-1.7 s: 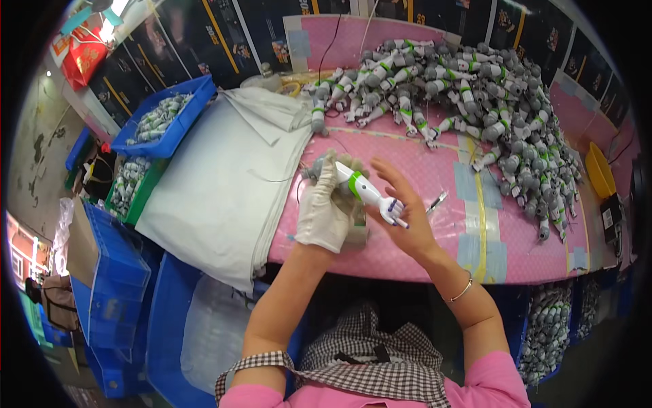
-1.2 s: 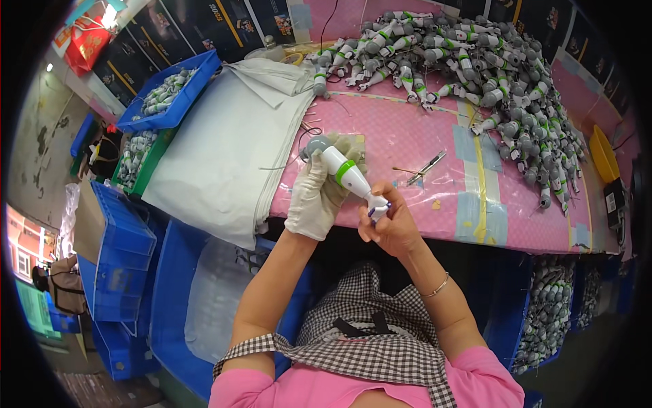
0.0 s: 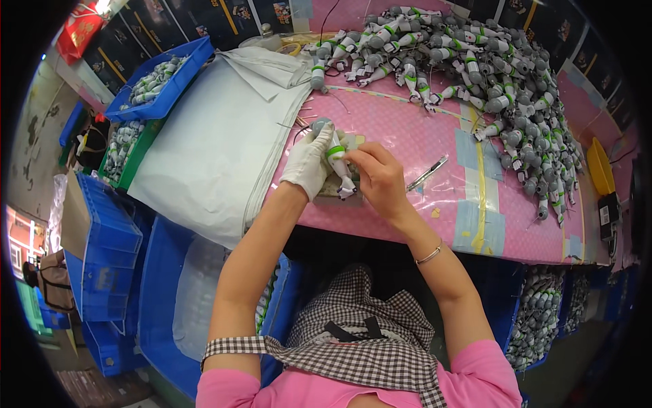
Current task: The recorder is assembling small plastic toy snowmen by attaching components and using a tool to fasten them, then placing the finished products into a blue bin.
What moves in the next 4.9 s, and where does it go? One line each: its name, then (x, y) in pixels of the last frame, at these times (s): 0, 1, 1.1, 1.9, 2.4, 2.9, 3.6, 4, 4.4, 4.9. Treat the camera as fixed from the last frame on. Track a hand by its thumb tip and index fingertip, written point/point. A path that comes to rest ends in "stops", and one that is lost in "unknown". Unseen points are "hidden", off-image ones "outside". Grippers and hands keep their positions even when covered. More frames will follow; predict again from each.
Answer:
white and green toy arm: (335, 155) (333, 155) (335, 158) (331, 157) (333, 158) (336, 159) (321, 181) (340, 231) (339, 240) (337, 209)
thin wooden cotton swab: (345, 158) (343, 155) (344, 161) (343, 157) (344, 160) (343, 169) (398, 168) hidden hidden hidden
left hand: (327, 125)/(333, 130) (324, 127)/(335, 130) (322, 129)/(333, 131) (320, 129)/(334, 131) (323, 130)/(337, 134) (329, 128)/(336, 128) (294, 147)/(337, 140) (316, 191)/(361, 196) (357, 235)/(356, 228) (349, 196)/(356, 194)
right hand: (359, 161)/(351, 155) (360, 162)/(350, 153) (358, 165)/(351, 159) (357, 161)/(351, 156) (359, 164)/(352, 158) (362, 173)/(351, 164) (406, 169)/(405, 164) (403, 150)/(391, 146) (379, 174)/(375, 174) (373, 173)/(375, 172)

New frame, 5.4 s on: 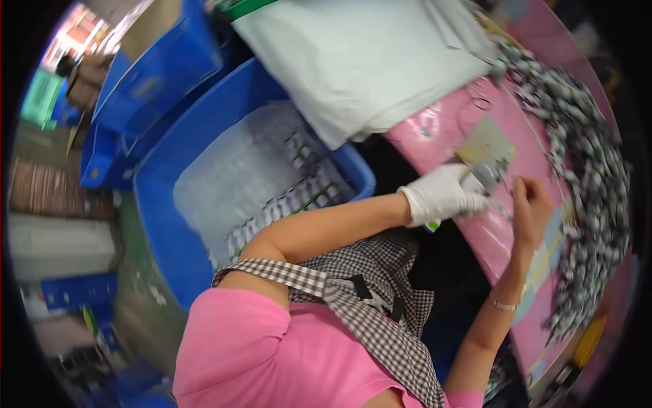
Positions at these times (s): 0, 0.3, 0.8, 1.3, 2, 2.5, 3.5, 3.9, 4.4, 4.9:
white and green toy arm: (464, 194) (258, 151) hidden hidden (337, 162) stops
white and green toy arm: (557, 138) (557, 138) (557, 138) (557, 138) (471, 160) (447, 172) (439, 183) (453, 184) (309, 146) (285, 161)
left hand: (486, 202)/(481, 194) (266, 142)/(264, 150) (283, 169)/(289, 165) (273, 166)/(279, 157) (502, 131)/(506, 132) (467, 131)/(490, 152) (479, 189)/(472, 189) (487, 170)/(486, 175) (329, 138)/(324, 131) (278, 177)/(282, 177)
right hand: (519, 179)/(518, 181) (515, 181)/(521, 163) (544, 215)/(543, 209) (545, 151)/(552, 156) (506, 227)/(513, 208) (459, 231)/(471, 211) (497, 176)/(489, 180) (500, 173)/(491, 183) (527, 192)/(525, 180) (549, 227)/(547, 221)

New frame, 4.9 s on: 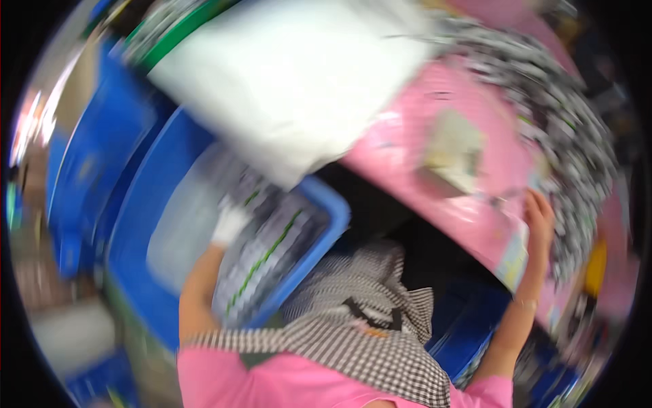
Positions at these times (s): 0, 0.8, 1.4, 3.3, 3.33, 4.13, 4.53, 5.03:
white and green toy arm: hidden (521, 161) (476, 187) (449, 204) (444, 204) (214, 323) (211, 315) hidden
left hand: (243, 220)/(247, 218) (333, 173)/(329, 161) (454, 152)/(458, 145) (454, 178)/(452, 182) (452, 180)/(450, 182) (227, 328)/(230, 325) (233, 316)/(234, 315) (215, 300)/(199, 290)
right hand: (527, 196)/(524, 189) (519, 184)/(522, 181) (469, 238)/(465, 207) (464, 168)/(464, 170) (464, 167)/(463, 169) (499, 161)/(493, 148) (523, 172)/(518, 162) (529, 138)/(536, 134)

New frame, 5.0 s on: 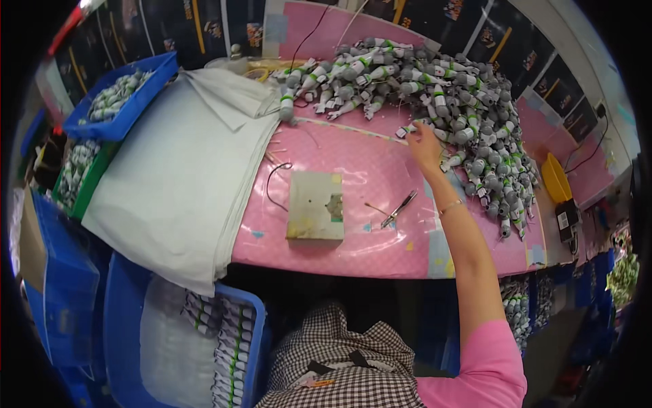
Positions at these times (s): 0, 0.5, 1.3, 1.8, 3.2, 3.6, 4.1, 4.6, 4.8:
white and green toy arm: (416, 126) (415, 144) (344, 230) (310, 247) (314, 256) (312, 257) (312, 258) (175, 350) (179, 399)
left hand: (222, 406)/(205, 403) (174, 355)/(162, 349) (328, 200)/(331, 205) (272, 202)/(315, 204) (321, 234)/(323, 232) (319, 232)/(325, 234) (330, 237)/(330, 233) (173, 341)/(176, 334) (179, 388)/(177, 388)
right hand: (406, 134)/(412, 125) (445, 152)/(433, 154) (375, 234)/(362, 243) (316, 291)/(313, 274) (342, 209)/(342, 207) (341, 208)/(342, 209) (344, 202)/(354, 210) (396, 201)/(392, 189) (410, 208)/(412, 197)

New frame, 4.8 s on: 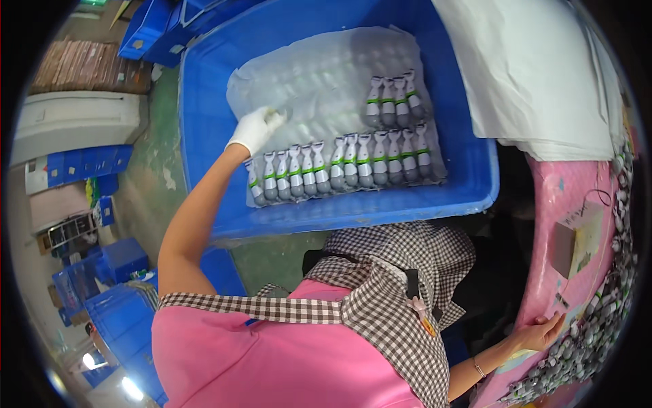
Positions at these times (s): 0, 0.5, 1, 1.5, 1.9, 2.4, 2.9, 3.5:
white and green toy arm: (267, 118) (253, 126) (256, 171) (249, 182) (249, 173) (247, 135) stops
left hand: (282, 111)/(275, 108) (260, 139)/(265, 137) (253, 184)/(255, 184) (250, 195)/(256, 195) (247, 184)/(253, 184) (246, 145)/(247, 145) (248, 151)/(252, 145) (282, 204)/(286, 189)

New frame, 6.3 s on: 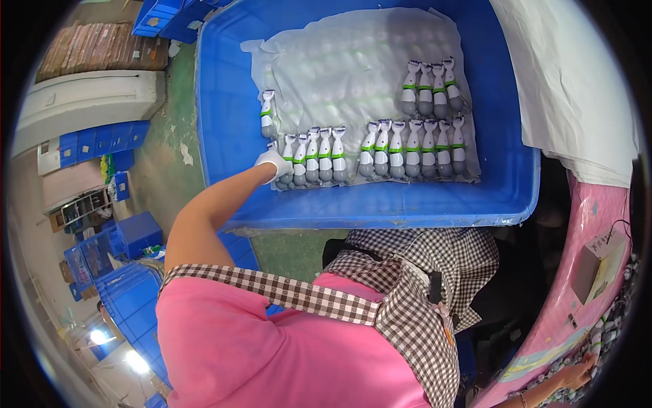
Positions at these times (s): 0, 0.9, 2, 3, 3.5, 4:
white and green toy arm: (595, 352) (577, 377) (588, 275) (540, 305) (580, 291) (579, 291)
left hand: (292, 170)/(279, 164) (294, 165)/(283, 160) (604, 258)/(602, 252) (551, 316)/(544, 303) (598, 295)/(589, 284) (596, 293)/(590, 282)

